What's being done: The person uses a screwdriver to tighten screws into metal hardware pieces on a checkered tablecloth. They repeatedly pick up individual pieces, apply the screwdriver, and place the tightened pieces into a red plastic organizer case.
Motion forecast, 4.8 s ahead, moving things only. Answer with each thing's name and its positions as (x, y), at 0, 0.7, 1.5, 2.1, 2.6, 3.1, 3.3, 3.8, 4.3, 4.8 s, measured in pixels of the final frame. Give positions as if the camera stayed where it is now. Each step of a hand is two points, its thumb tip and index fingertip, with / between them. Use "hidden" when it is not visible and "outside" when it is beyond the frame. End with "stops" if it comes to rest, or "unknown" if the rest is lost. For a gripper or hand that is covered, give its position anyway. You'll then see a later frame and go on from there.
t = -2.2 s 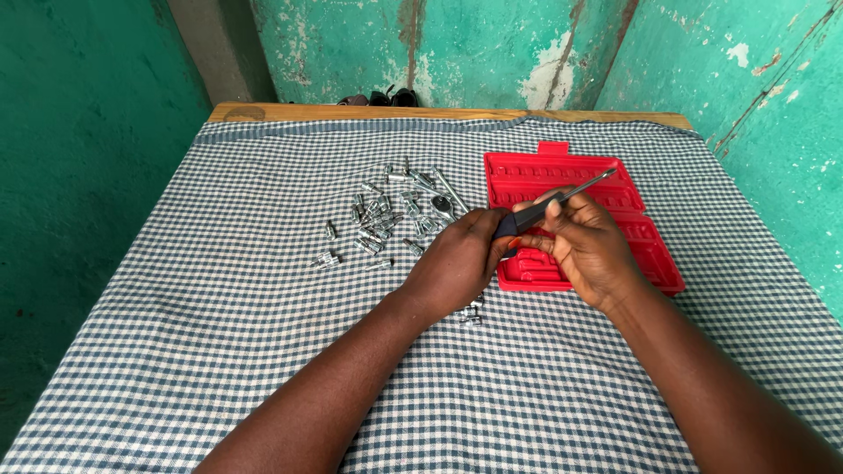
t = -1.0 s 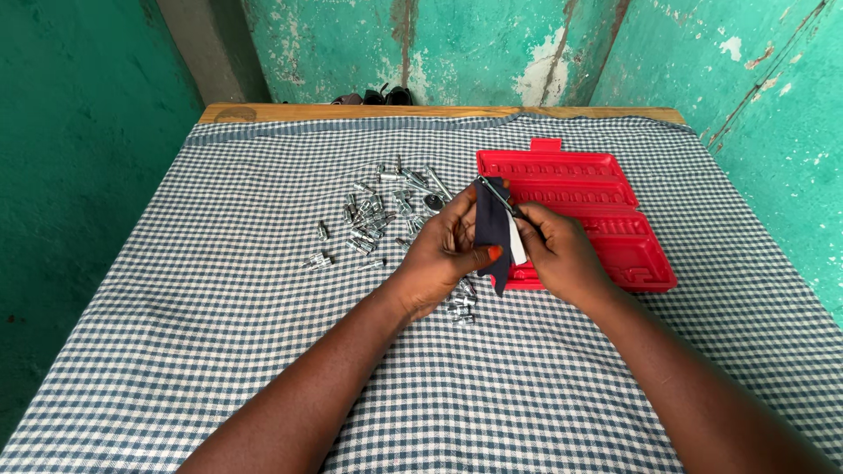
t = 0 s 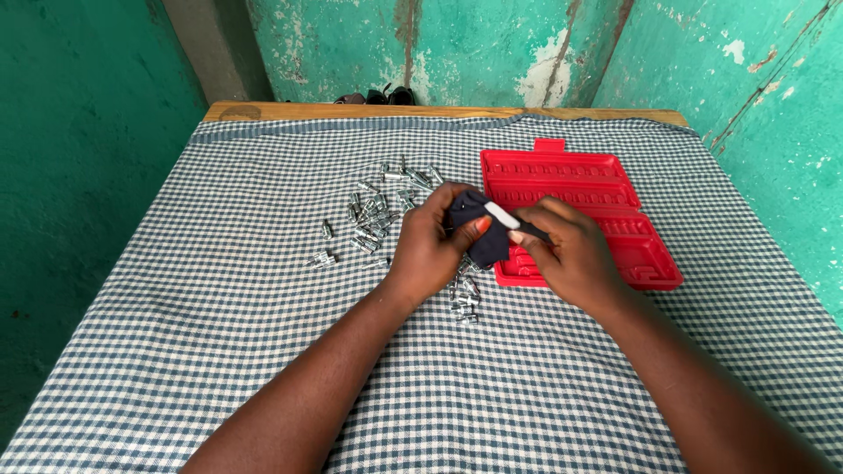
black-handled screwdriver: (527, 228) (541, 218) (510, 239) (510, 244) (620, 163) (592, 214) (594, 242) (595, 258) (606, 275) (611, 271)
dark navy cloth: (479, 226) (452, 212) (478, 239) (499, 248) (439, 213) (456, 220) stops
left hand: (486, 222)/(481, 201) (442, 204)/(444, 180) (468, 237)/(471, 225) (476, 248)/(487, 232) (429, 223)/(432, 201) (455, 229)/(453, 204) stops
right hand: (516, 235)/(516, 216) (530, 227)/(533, 211) (525, 243)/(512, 227) (517, 246)/(509, 228) (608, 173)/(600, 172) (598, 221)/(583, 210) (602, 250)/(588, 239) (601, 269)/(590, 255) (616, 289)/(601, 274) (621, 283)/(610, 269)

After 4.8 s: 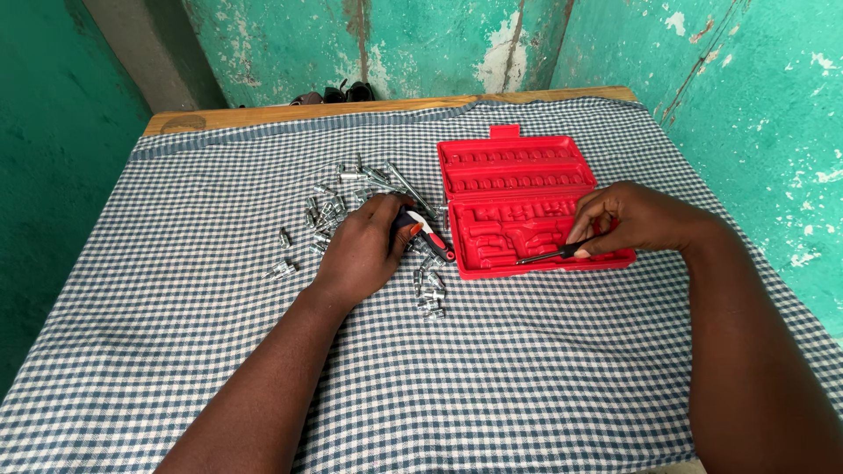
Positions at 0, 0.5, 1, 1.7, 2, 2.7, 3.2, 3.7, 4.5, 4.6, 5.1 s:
black-handled screwdriver: (570, 249) (570, 239) (570, 236) (556, 236) (550, 238) (555, 248) (572, 248) (567, 224) (570, 241) stops
right hand: (580, 260)/(570, 248) (577, 249)/(570, 239) (578, 243)/(569, 232) (568, 239)/(556, 227) (562, 243)/(549, 230) (564, 252)/(552, 241) (577, 258)/(569, 247) (575, 230)/(562, 216) (577, 249)/(567, 235) (577, 248)/(566, 235) (579, 242)/(570, 233)

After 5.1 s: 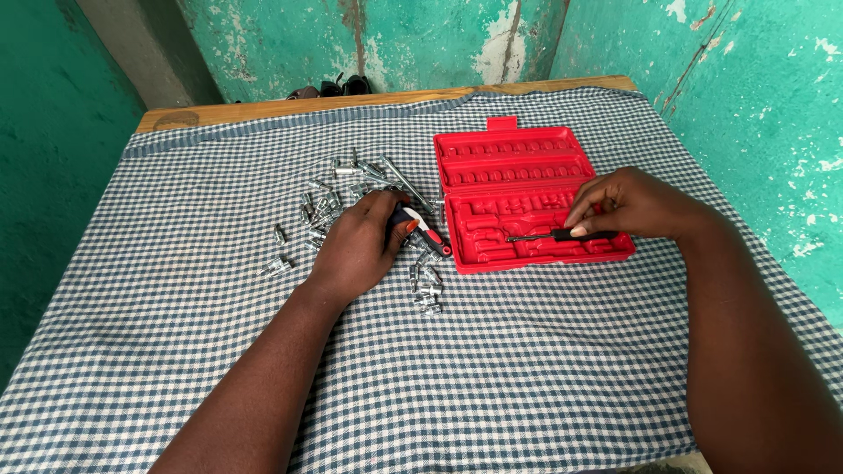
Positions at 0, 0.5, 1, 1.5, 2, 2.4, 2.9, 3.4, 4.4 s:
black-handled screwdriver: (564, 234) (568, 235) (547, 245) stops
dark navy cloth: (403, 215) (400, 212) (362, 174) (335, 181) (371, 177) (386, 173) (405, 195) (412, 221) (441, 219)
ratchet wrench with red and black handle: (425, 232) (425, 232) (425, 232) (425, 232) (449, 218) (475, 223) (491, 194) (456, 205) (464, 202)
left hand: (412, 222)/(406, 202) (406, 222)/(406, 194) (351, 171)/(350, 149) (350, 192)/(322, 162) (382, 194)/(348, 151) (393, 186)/(387, 157) (397, 199)/(397, 166) (399, 198)/(413, 172) (419, 209)/(418, 177)
right hand: (577, 235)/(568, 227) (578, 235)/(567, 229) (570, 212)/(560, 204) (542, 224)/(542, 218) (466, 238)/(471, 219) (491, 217)/(485, 215) (486, 209)/(489, 190) (444, 207)/(441, 193) (442, 209)/(450, 198)

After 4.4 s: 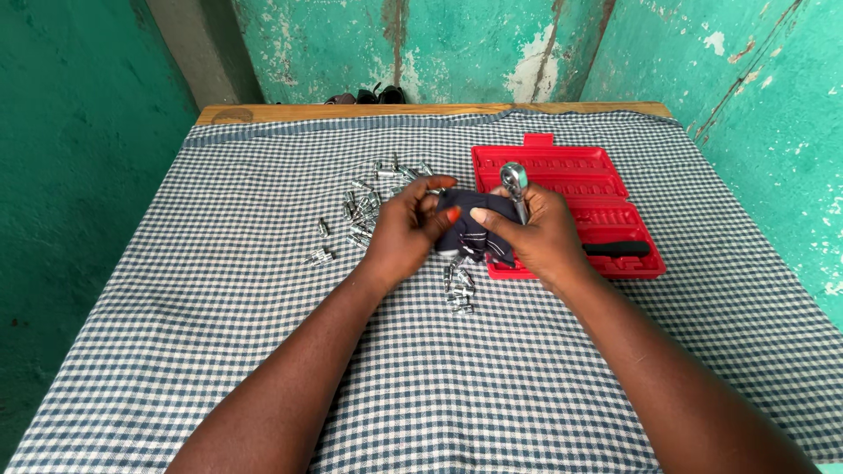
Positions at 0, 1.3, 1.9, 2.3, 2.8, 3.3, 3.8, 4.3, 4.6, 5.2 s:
dark navy cloth: (477, 224) (476, 210) (434, 204) (416, 185) (454, 200) (447, 213) (450, 215) (454, 224) (456, 207) (456, 222)
ratchet wrench with red and black handle: (522, 207) (525, 209) (526, 201) (487, 206) (483, 229) (473, 230) (459, 232) (467, 228) (463, 224) (467, 230)
left hand: (457, 213)/(457, 182) (447, 204)/(447, 182) (433, 202)/(435, 178) (420, 188)/(415, 162) (453, 217)/(467, 188) (449, 198)/(451, 193) (446, 199)/(441, 213) (465, 212)/(463, 212) (451, 186)/(441, 211) (457, 204)/(452, 213)
right hand: (480, 214)/(488, 205) (489, 206)/(499, 200) (498, 190)/(512, 208) (490, 213)/(477, 193) (484, 213)/(466, 237) (476, 214)/(465, 241) (469, 229)/(472, 246) (478, 233)/(472, 244) (473, 228)/(487, 246) (484, 221)/(476, 253)

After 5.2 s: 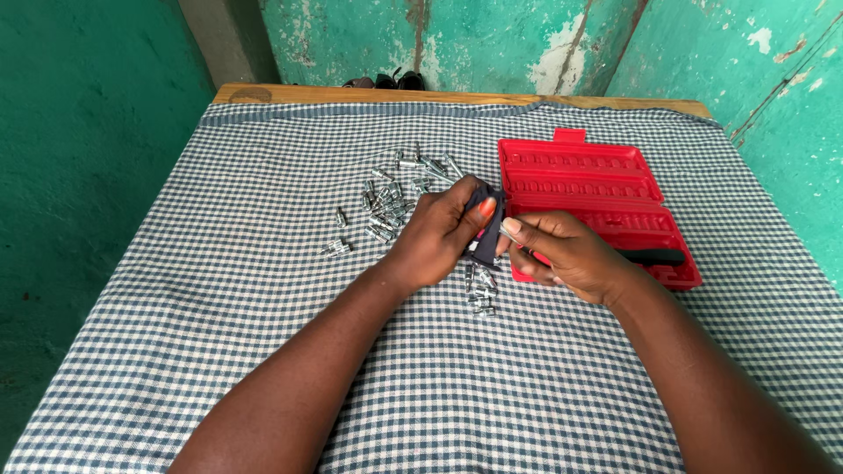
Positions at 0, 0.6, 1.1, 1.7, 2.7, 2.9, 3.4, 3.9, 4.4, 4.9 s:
dark navy cloth: (486, 221) (477, 194) (478, 182) (481, 176) (480, 205) (478, 207) (441, 178) (469, 179) (481, 203) (486, 192)
ratchet wrench with red and black handle: (508, 234) (511, 224) (511, 226) (495, 220) (504, 228) (502, 228) (496, 224) (497, 229) (500, 226) (504, 228)
left hand: (489, 203)/(482, 212) (466, 189)/(476, 181) (484, 187)/(468, 191) (483, 181)/(470, 183) (483, 207)/(490, 191) (476, 206)/(483, 193) (425, 161)/(438, 180) (477, 181)/(462, 189) (480, 205)/(487, 192) (493, 192)/(493, 180)
right hand: (516, 222)/(504, 254) (499, 233)/(501, 241) (500, 229)/(505, 217) (489, 233)/(507, 252) (489, 232)/(504, 252) stops

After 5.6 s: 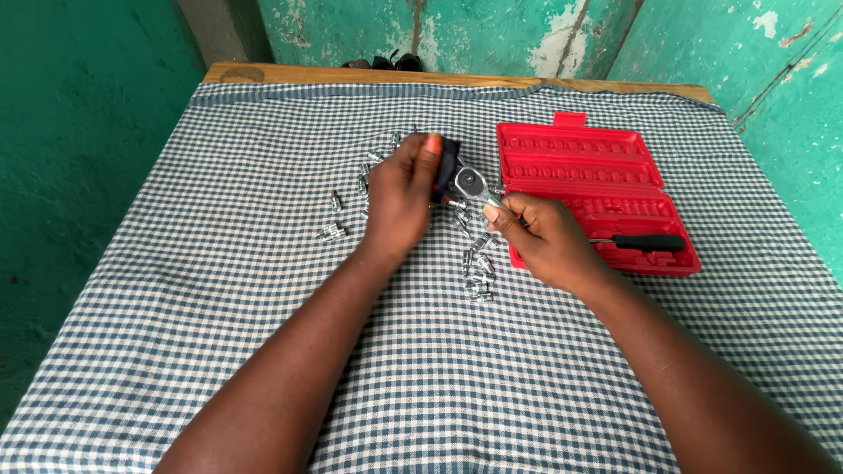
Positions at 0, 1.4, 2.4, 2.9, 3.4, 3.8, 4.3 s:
dark navy cloth: (447, 163) (448, 166) (480, 185) (495, 180) (491, 196) (488, 208) (488, 208)
ratchet wrench with red and black handle: (495, 204) (500, 202) (506, 212) (514, 206) (510, 206) (514, 215) (512, 217)
left hand: (434, 141)/(444, 160) (460, 163)/(466, 158) (473, 203)/(485, 178) (479, 194)/(500, 161) (474, 202)/(496, 175) (480, 220)/(474, 200) (473, 214)/(481, 199)
right hand: (487, 214)/(492, 233) (503, 211)/(491, 214) (492, 221)/(497, 209) (502, 210)/(523, 188) (512, 194)/(510, 188) (493, 219)/(500, 207) (517, 197)/(508, 212)

